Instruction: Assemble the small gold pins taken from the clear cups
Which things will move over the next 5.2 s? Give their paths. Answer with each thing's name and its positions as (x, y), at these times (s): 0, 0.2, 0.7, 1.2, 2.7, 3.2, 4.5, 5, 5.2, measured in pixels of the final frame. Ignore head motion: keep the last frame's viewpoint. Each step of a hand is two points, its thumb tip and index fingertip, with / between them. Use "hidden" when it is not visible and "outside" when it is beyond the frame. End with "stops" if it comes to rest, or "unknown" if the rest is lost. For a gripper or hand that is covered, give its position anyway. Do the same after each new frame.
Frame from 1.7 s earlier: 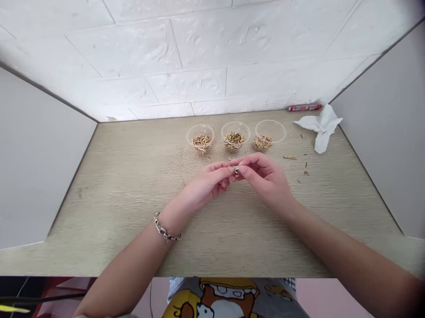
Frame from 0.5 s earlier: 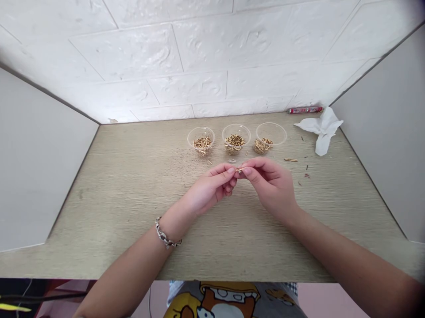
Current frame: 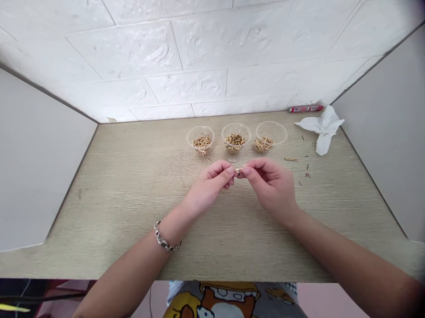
thin gold pin: (238, 170) (239, 171) (240, 171) (240, 173) (240, 174) (234, 166) (249, 182) (241, 178) (240, 179)
left hand: (237, 169)/(236, 177) (236, 170)/(234, 180) (237, 170)/(237, 181) (235, 174)/(238, 183) (238, 177)/(237, 186) (232, 167)/(233, 180) (245, 186)/(248, 185) (233, 182)/(235, 183) (235, 182)/(236, 189)
right hand: (244, 170)/(243, 174) (244, 172)/(243, 174) (246, 171)/(245, 173) (245, 171)/(243, 175) (244, 175)/(243, 178) (238, 179)/(229, 171) (247, 193)/(254, 194) (242, 171)/(251, 188) (241, 174)/(249, 188)

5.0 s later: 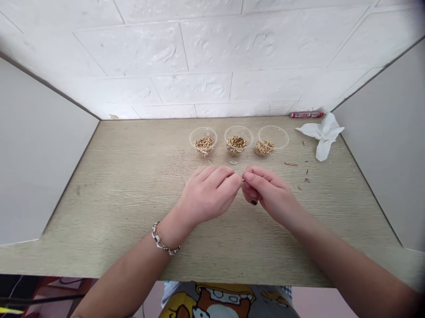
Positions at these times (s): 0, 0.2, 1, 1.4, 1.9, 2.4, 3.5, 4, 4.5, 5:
thin gold pin: (243, 180) (242, 181) (236, 175) (239, 176) (244, 174) (250, 191) (254, 189) (260, 195) (253, 181) (252, 184)
long gold pin: (291, 164) (291, 164) (291, 164) (291, 164) (283, 173) (270, 188) (269, 182) (264, 185) (286, 165) (307, 146)
left hand: (234, 184)/(237, 185) (236, 184)/(237, 191) (235, 175)/(229, 183) (238, 175)/(232, 186) (242, 175)/(240, 182) (247, 191)/(246, 197) (253, 190)/(252, 198) (255, 194)/(259, 196) (249, 183)/(249, 189) (243, 187)/(246, 186)
right hand: (244, 173)/(252, 191) (243, 176)/(251, 191) (287, 180)/(289, 183) (295, 162)/(292, 167) (286, 165)/(285, 169) (271, 187)/(273, 190) (265, 183)/(263, 184) (258, 183)/(261, 186) unknown

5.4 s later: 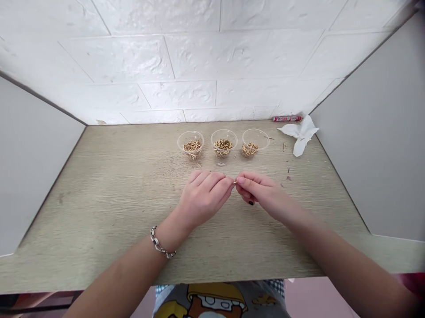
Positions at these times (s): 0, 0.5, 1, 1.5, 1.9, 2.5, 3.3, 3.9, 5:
left hand: (229, 187)/(230, 184) (232, 187)/(231, 193) (232, 183)/(231, 192) (231, 191)/(234, 187) (231, 191)/(232, 190) (232, 185)/(232, 191) (232, 189)/(233, 194) (228, 173)/(231, 181) (237, 192)/(239, 193)
right hand: (234, 178)/(243, 193) (236, 181)/(241, 195) (240, 185)/(238, 191) (236, 183)/(246, 194) (235, 186)/(246, 194) (236, 186)/(239, 194) (241, 191)/(240, 197) (242, 181)/(241, 186) (238, 178)/(237, 189)

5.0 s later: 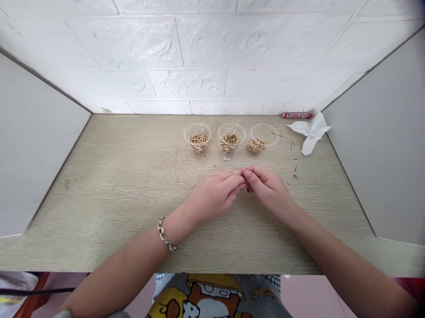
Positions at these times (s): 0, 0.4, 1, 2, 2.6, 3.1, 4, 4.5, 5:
thin gold pin: (243, 175) (253, 175) (248, 185) (243, 183) (235, 174) (222, 164) (231, 169) (232, 171) (233, 172)
left hand: (243, 187)/(245, 188) (241, 175)/(241, 186) (246, 179)/(241, 197) (241, 177)/(236, 191) (234, 168)/(232, 188) (224, 160)/(219, 178) (227, 171)/(217, 181) (229, 175)/(222, 183) (232, 173)/(226, 185)
right hand: (244, 173)/(242, 184) (255, 172)/(255, 189) (250, 181)/(250, 202) (246, 185)/(247, 197) (255, 176)/(247, 184) (227, 168)/(222, 171) (236, 163)/(243, 184) (236, 162)/(242, 186) (234, 166)/(243, 186)

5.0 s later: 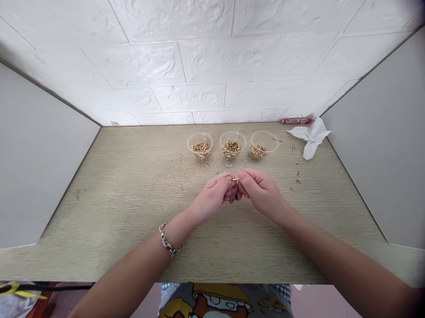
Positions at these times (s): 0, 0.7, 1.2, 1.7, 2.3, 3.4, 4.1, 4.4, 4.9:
right hand: (236, 174)/(246, 193) (237, 176)/(243, 195) (235, 175)/(241, 194) (234, 176)/(241, 194) (235, 173)/(241, 190) (234, 176)/(244, 192) (236, 182)/(244, 199) (236, 186)/(243, 201) (236, 180)/(241, 199)

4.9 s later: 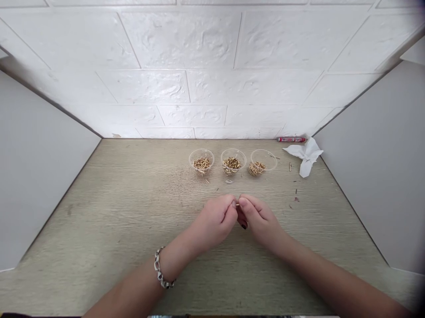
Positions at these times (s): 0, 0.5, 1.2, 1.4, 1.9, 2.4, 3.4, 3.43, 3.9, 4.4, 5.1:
thin gold pin: (238, 204) (238, 204) (237, 204) (237, 204) (237, 205) (236, 204) (237, 196) (237, 196) (230, 195) (235, 196) (238, 196)
left hand: (235, 204)/(231, 218) (234, 206)/(230, 217) (234, 206)/(229, 217) (234, 206)/(229, 217) (233, 207)/(229, 218) (237, 207)/(234, 216) (238, 200)/(239, 214) (238, 200)/(238, 214) (230, 188)/(223, 207) (236, 193)/(232, 206) (237, 194)/(235, 208)
right hand: (238, 199)/(243, 219) (238, 198)/(243, 218) (237, 198)/(243, 219) (237, 198)/(243, 219) (236, 198)/(243, 217) (236, 197)/(242, 214) (237, 196)/(238, 203) (237, 196)/(238, 203) (244, 192)/(246, 210) (237, 197)/(237, 205) (240, 194)/(243, 208)

